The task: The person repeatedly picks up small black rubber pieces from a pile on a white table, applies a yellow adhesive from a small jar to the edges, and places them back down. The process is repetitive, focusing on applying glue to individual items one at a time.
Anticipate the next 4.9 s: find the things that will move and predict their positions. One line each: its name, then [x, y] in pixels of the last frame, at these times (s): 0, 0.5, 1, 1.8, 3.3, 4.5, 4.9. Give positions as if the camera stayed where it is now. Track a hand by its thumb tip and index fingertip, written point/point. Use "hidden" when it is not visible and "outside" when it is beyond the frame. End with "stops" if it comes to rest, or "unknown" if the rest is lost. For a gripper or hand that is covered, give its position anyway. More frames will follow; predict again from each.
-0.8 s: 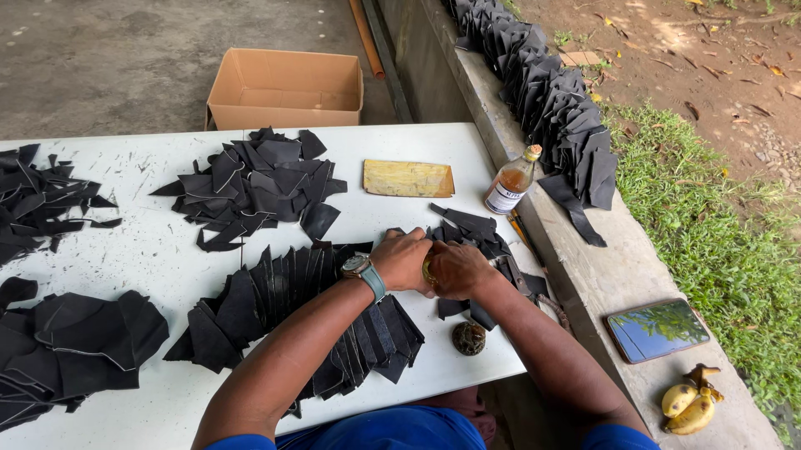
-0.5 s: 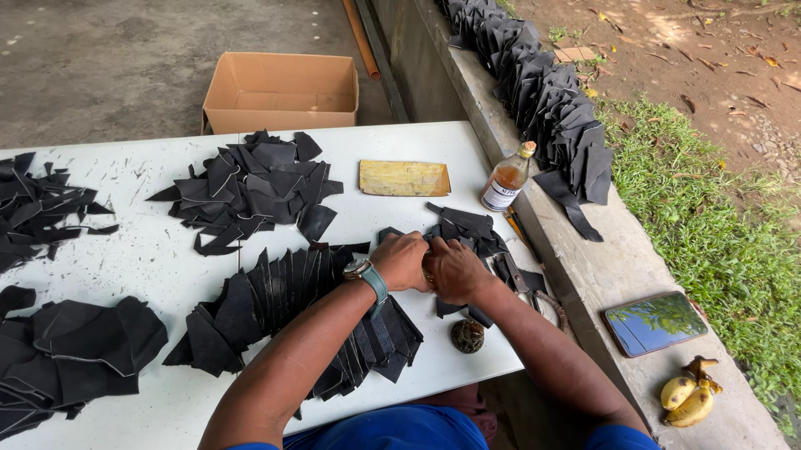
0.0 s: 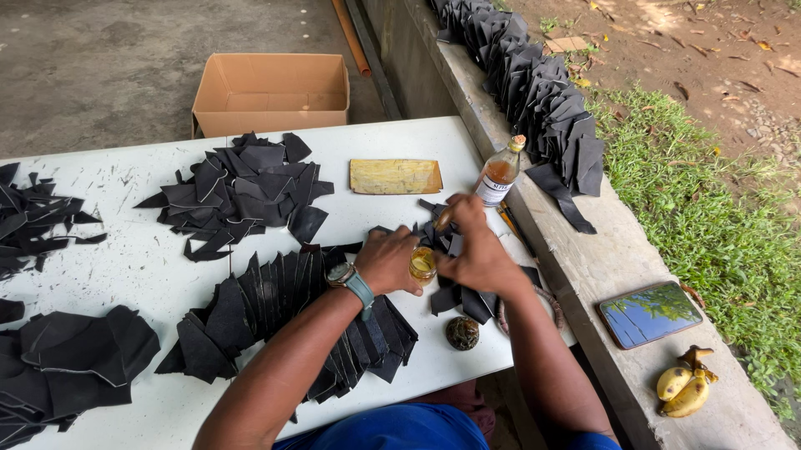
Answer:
black rubber piece: [379, 234] [376, 247] [368, 281] [359, 287] [347, 256] [339, 251] [338, 257]
left hand: [418, 294]/[413, 242] [385, 254]/[376, 222] [365, 255]/[367, 243] [357, 255]/[360, 245] [356, 275]/[353, 247] [349, 285]/[338, 227] [338, 303]/[339, 238]
right hand: [439, 259]/[442, 220] [402, 273]/[443, 204] [446, 305]/[397, 254] [390, 313]/[380, 261] [419, 303]/[374, 242] [370, 328]/[365, 275] [392, 362]/[375, 307]

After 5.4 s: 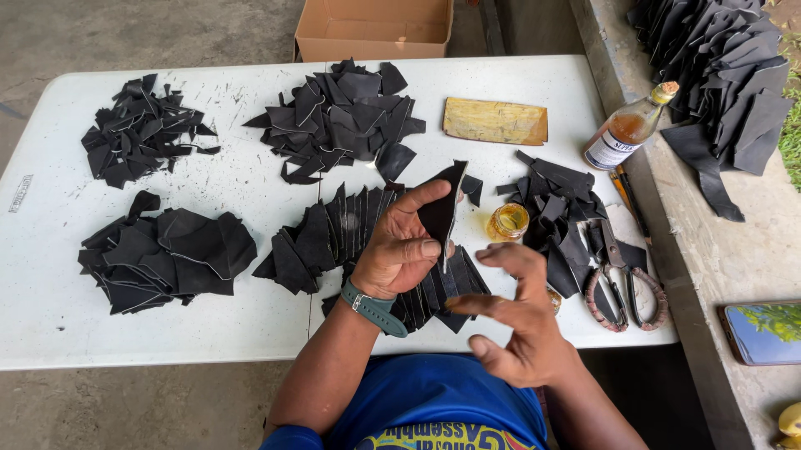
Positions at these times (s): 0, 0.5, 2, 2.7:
black rubber piece: [442, 206] [418, 203] [467, 181] [468, 219]
left hand: [436, 247]/[446, 191] [415, 232]/[418, 190] [514, 241]/[505, 207] [468, 235]/[471, 204]
right hand: [470, 339]/[455, 296] [513, 282]/[517, 244] [539, 232]/[549, 199] [560, 291]/[495, 212]

